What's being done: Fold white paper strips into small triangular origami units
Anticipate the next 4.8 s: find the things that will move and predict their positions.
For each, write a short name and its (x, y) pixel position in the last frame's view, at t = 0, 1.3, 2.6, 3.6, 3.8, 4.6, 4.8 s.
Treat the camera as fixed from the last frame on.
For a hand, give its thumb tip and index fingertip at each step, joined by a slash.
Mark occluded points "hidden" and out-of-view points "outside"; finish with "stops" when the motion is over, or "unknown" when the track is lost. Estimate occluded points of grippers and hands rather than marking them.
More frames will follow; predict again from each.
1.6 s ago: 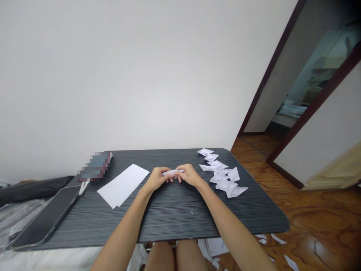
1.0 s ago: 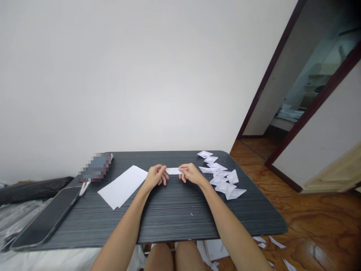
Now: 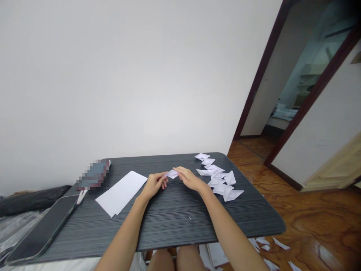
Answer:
small folded white origami unit: (172, 174) (202, 165) stops
white paper strip: (122, 192) (130, 187) (163, 180) (169, 176) (170, 173) (176, 180) (174, 181)
stack of white paper strips: (121, 195) (120, 196) (127, 190) stops
left hand: (166, 176)/(171, 173) (149, 181)/(146, 174) (157, 168)/(153, 158) (165, 173)/(167, 169) (166, 175)/(168, 172) (164, 168)/(169, 172) (167, 172)/(169, 171)
right hand: (178, 173)/(171, 169) (197, 166)/(192, 166) (170, 178)/(167, 179) (182, 168)/(176, 163) (181, 170)/(178, 161) (181, 166)/(180, 166) (178, 168)/(177, 168)

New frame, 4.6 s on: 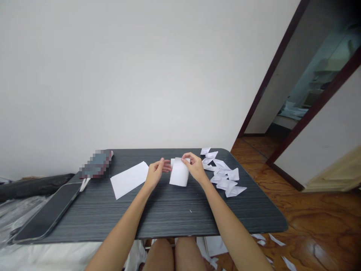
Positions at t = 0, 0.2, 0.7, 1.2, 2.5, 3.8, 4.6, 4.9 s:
white paper strip: (179, 172) (177, 173) (179, 178) (180, 179) (175, 172) (176, 176) (175, 163) (177, 164)
left hand: (166, 160)/(171, 165) (169, 165)/(171, 164) (170, 166)/(173, 165) (172, 167)/(175, 169) (163, 161)/(163, 170) (173, 168)/(174, 169) (169, 164)/(172, 165) (168, 164)/(170, 164)
right hand: (183, 160)/(182, 159) (181, 162)/(180, 161) (177, 164)/(177, 164) (177, 164)/(177, 165) (178, 162)/(176, 166) (176, 168)/(174, 171) (183, 158)/(181, 154) (179, 163)/(176, 164)

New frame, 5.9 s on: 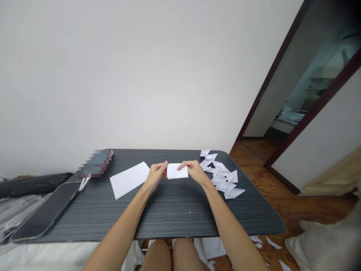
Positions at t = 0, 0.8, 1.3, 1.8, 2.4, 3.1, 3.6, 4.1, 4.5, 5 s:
white paper strip: (177, 171) (178, 172) (178, 172) (181, 177) (178, 180) (182, 165) (186, 160) (179, 168) (178, 172) (177, 166)
left hand: (169, 163)/(171, 170) (171, 165)/(172, 171) (171, 166)/(172, 171) (173, 170)/(173, 177) (175, 170)/(174, 179) (168, 164)/(171, 162) (171, 165)/(175, 171) (172, 167)/(174, 161) (170, 167)/(172, 165) (171, 167)/(172, 165)
right hand: (184, 168)/(178, 170) (187, 170)/(183, 174) (187, 170)/(182, 175) (181, 167)/(179, 171) (179, 172)/(178, 176) (187, 159)/(186, 165) (191, 156)/(190, 164) (184, 159)/(185, 169) (183, 162)/(181, 158) (177, 171)/(176, 168)

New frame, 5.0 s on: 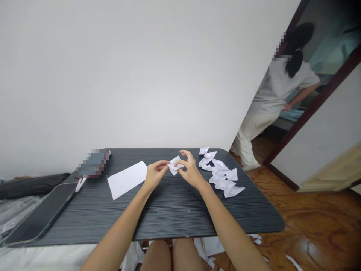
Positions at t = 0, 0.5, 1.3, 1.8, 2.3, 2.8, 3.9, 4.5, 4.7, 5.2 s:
white paper strip: (176, 166) (178, 173) (177, 167) (177, 168) stops
left hand: (169, 166)/(170, 164) (173, 171)/(177, 170) (171, 167)/(172, 166) (171, 166)/(171, 160) (169, 167)/(172, 165) (170, 169)/(173, 167) (171, 166)/(174, 162) (170, 169)/(174, 164) (170, 171)/(175, 166) (172, 169)/(173, 176)
right hand: (176, 170)/(174, 168) (176, 167)/(175, 168) (178, 163)/(177, 163) (179, 165)/(181, 165) (180, 164)/(183, 165) (180, 164)/(183, 166) (179, 170)/(179, 154) (180, 173)/(177, 153) (180, 171)/(175, 159) (177, 170)/(174, 171)

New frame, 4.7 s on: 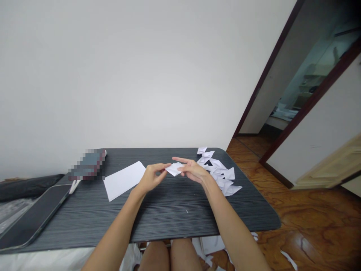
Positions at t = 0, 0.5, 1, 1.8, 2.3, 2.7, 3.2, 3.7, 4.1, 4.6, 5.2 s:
white paper strip: (175, 169) (175, 170) (176, 172) (177, 174) (178, 176) (178, 176) (178, 169) (177, 169) (176, 166) stops
left hand: (167, 171)/(173, 166) (170, 169)/(171, 176) (168, 166)/(172, 171) (170, 170)/(173, 171) (173, 173)/(174, 173) (173, 172)/(173, 173) (171, 170)/(173, 175) (172, 169)/(172, 176) (170, 168)/(173, 172) (171, 168)/(172, 173) (172, 168)/(172, 178)
right hand: (178, 171)/(172, 158) (174, 170)/(172, 171) (176, 170)/(170, 167) (178, 173)/(172, 173) (175, 171)/(171, 170) (175, 170)/(172, 171) (179, 162)/(174, 165) (174, 168)/(173, 170) (175, 170)/(175, 171) stops

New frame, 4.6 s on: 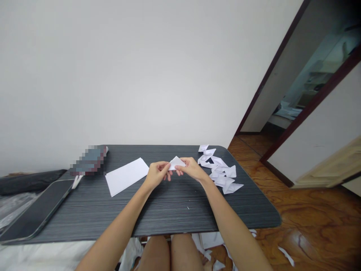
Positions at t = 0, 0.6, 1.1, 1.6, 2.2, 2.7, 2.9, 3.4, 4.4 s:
white paper strip: (177, 163) (175, 164) (179, 158) (177, 162) (174, 158) (170, 170) (172, 172) (174, 172) (171, 170)
left hand: (172, 165)/(173, 170) (173, 165)/(173, 175) (167, 160)/(168, 157) (171, 165)/(174, 165) (167, 162)/(168, 161) (160, 168)/(169, 166) (168, 175)/(174, 174) (173, 178)/(175, 176) (163, 175)/(170, 174)
right hand: (176, 167)/(176, 169) (175, 167)/(175, 170) (180, 160)/(179, 158) (175, 165)/(173, 155) (176, 165)/(176, 151) (180, 169)/(172, 168) (181, 173)/(171, 167) (175, 177)/(169, 172) (179, 174)/(173, 173)

